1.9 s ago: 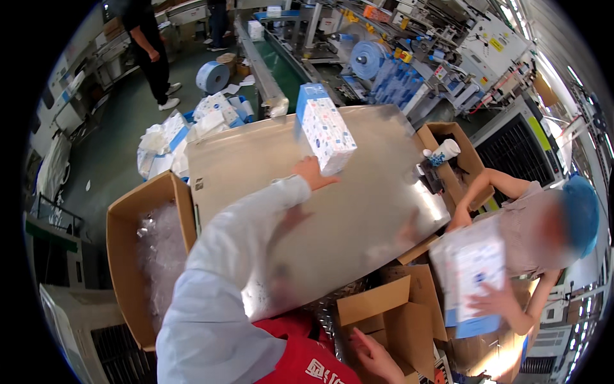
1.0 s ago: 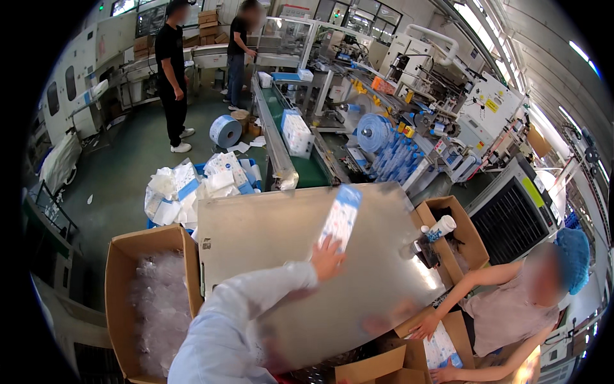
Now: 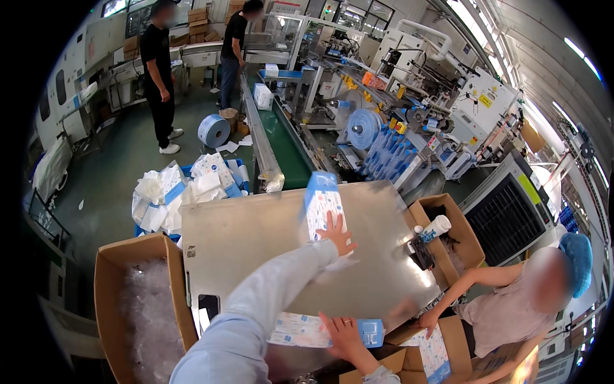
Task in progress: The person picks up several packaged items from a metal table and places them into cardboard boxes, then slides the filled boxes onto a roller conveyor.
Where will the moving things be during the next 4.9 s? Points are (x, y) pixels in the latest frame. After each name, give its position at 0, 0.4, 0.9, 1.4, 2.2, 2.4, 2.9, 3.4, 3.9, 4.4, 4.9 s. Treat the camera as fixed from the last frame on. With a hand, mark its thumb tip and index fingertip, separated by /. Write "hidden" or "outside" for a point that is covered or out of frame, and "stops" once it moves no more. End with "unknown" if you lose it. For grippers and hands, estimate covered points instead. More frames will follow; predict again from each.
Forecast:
white and blue tissue pack: (324, 331) (359, 378) outside outside outside outside outside outside outside hidden hidden
white and blue tissue pack: (324, 206) (356, 296) outside outside outside stops
white and blue tissue pack: (263, 96) (263, 96) (263, 96) (263, 96) (297, 302) (281, 346) outside outside outside outside outside
left hand: (354, 249)/(349, 236) (329, 302)/(338, 266) outside outside (279, 328)/(280, 327) (182, 318)/(180, 311) (184, 323)/(179, 318) (174, 325)/(171, 322) (133, 305)/(132, 304) outside outside
right hand: (327, 345)/(321, 317) outside unknown

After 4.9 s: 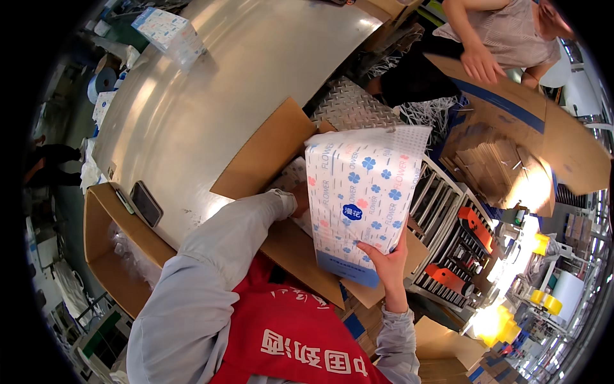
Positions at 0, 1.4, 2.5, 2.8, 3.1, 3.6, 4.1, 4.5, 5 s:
white and blue tissue pack: (360, 202) (320, 188) (320, 188) (320, 188) (320, 188) (320, 188) (320, 188) hidden hidden
white and blue tissue pack: (168, 34) (168, 34) (154, 124) (156, 133) (157, 134) (165, 157) (155, 152) (181, 54) (321, 245)
white and blue tissue pack: hidden (108, 34) (138, 83) (141, 117) (141, 117) (171, 134) (174, 125) (343, 23) (344, 219)
white and blue tissue pack: hidden hidden hidden (103, 47) (114, 57) (152, 119) (178, 93) (499, 80) (369, 195)
left hand: (309, 216)/(312, 208) (136, 230)/(133, 230) (155, 107)/(129, 105) (165, 114)/(138, 104) (159, 111)/(145, 98) (136, 149)/(140, 144) (131, 175)/(138, 154) (101, 224)/(110, 143) (383, 197)/(389, 181)
right hand: (359, 247)/(400, 209) (259, 177)/(254, 161) (174, 77)/(180, 36) (161, 42)/(160, 12) (191, 66)/(192, 33) (201, 102)/(221, 107) (199, 116)/(208, 102) (303, 227)/(291, 183) (403, 305)/(399, 292)

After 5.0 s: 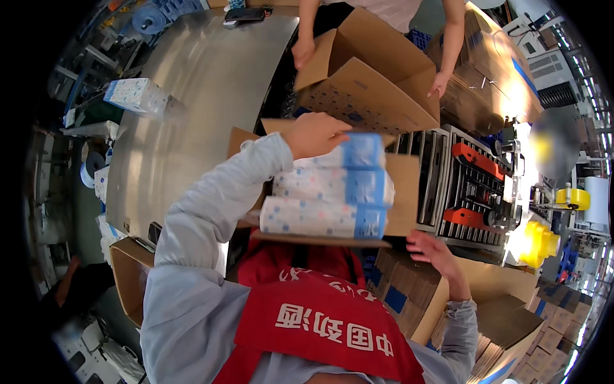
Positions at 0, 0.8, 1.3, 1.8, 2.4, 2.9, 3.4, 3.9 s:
white and blue tissue pack: (321, 218) (309, 203) (319, 198) (319, 198) hidden hidden hidden hidden
white and blue tissue pack: (331, 185) (308, 178) (317, 174) (317, 174) hidden hidden hidden hidden
white and blue tissue pack: (341, 154) (307, 152) (317, 150) (317, 150) hidden hidden hidden hidden
brown cardboard box: (331, 187) (331, 187) (322, 174) (338, 166) (418, 181) (411, 169) (449, 174) (491, 189)
left hand: (343, 144)/(345, 130) (299, 196)/(287, 167) (292, 197)/(288, 173) (256, 187)/(245, 170) (390, 191)/(376, 146) (380, 158)/(366, 143) (428, 158)/(416, 144) (432, 227)/(439, 209)
right hand: (417, 245)/(410, 237) (328, 181)/(336, 157) (394, 185)/(399, 180) (407, 183)/(407, 192) (449, 157)/(459, 142) (435, 175)/(444, 157) (451, 176)/(467, 169) (467, 197)/(477, 193)

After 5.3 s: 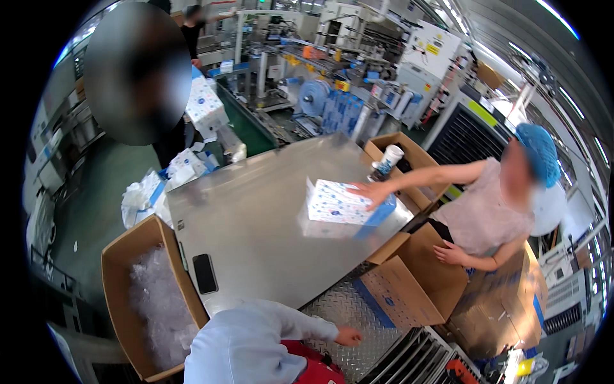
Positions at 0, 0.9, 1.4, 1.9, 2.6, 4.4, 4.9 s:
white and blue tissue pack: hidden hidden hidden hidden hidden (248, 121) (268, 144)
brown cardboard box: hidden (394, 348) (419, 379) outside (413, 346) (361, 328) (347, 313)
left hand: (359, 347)/(360, 342) (381, 280)/(360, 248) outside/(368, 366) (385, 375)/(390, 363) (338, 288)/(343, 286) (336, 332)/(335, 315) (303, 187)/(300, 169)
right hand: (463, 319)/(485, 300) (428, 346)/(450, 335) (435, 365)/(460, 361) (440, 380)/(447, 368) outside (371, 369)/(373, 363) (383, 351)/(391, 349)

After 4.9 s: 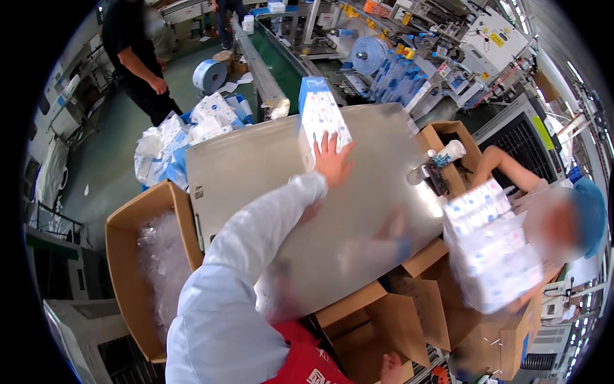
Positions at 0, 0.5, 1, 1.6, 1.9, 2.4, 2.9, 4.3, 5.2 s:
white and blue tissue pack: (323, 117) (358, 196) (377, 254) (359, 283) (337, 285) (385, 303) (427, 341) (351, 339) (347, 333)
white and blue tissue pack: (248, 24) (248, 24) (248, 24) (248, 24) (248, 24) (334, 144) (327, 183) (348, 348) (348, 348)
white and blue tissue pack: hidden hidden hidden (278, 31) (278, 31) (278, 31) (278, 31) (352, 146) (407, 354)
brown cardboard box: (372, 331) (391, 345) stops
left hand: (350, 170)/(351, 148) (328, 253)/(339, 234) (345, 269)/(352, 232) (327, 290)/(343, 256) (338, 194)/(342, 178) (357, 166)/(355, 159) (348, 192)/(331, 157) (348, 189)/(349, 185) (192, 288)/(189, 287)
right hand: (388, 357)/(395, 354) (373, 357)/(379, 352) (350, 334)/(356, 323) (340, 309)/(355, 276) (339, 296)/(338, 262) (391, 337)/(412, 312) (410, 371)/(447, 368) (361, 343)/(370, 334) (381, 360)/(395, 348)

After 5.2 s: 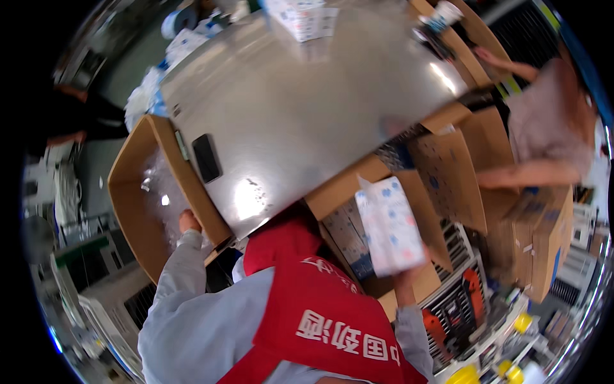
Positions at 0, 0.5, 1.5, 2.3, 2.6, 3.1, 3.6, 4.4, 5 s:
white and blue tissue pack: (390, 226) (418, 226) hidden hidden hidden hidden hidden hidden hidden
white and blue tissue pack: (297, 14) (297, 14) (297, 14) (261, 98) (258, 98) (259, 119) (258, 121) (242, 114) (248, 116)
white and blue tissue pack: hidden hidden outside outside (240, 39) (266, 101) (273, 103) stops
white and blue tissue pack: hidden hidden outside outside outside outside outside (279, 30) (149, 28)
left hand: (197, 211)/(195, 211) (178, 180)/(178, 175) (270, 181)/(266, 166) (252, 104)/(235, 74) (255, 98)/(235, 78) (265, 114)/(247, 93) (266, 116)/(255, 92) (260, 109)/(251, 88) (262, 114)/(253, 92)
right hand: (397, 253)/(413, 237) (377, 224)/(394, 200) (324, 111)/(327, 100) (279, 27)/(279, 23) (278, 108)/(273, 88) (287, 123)/(291, 101) (294, 20)/outside (384, 26)/(368, 35) (348, 92)/(370, 59)

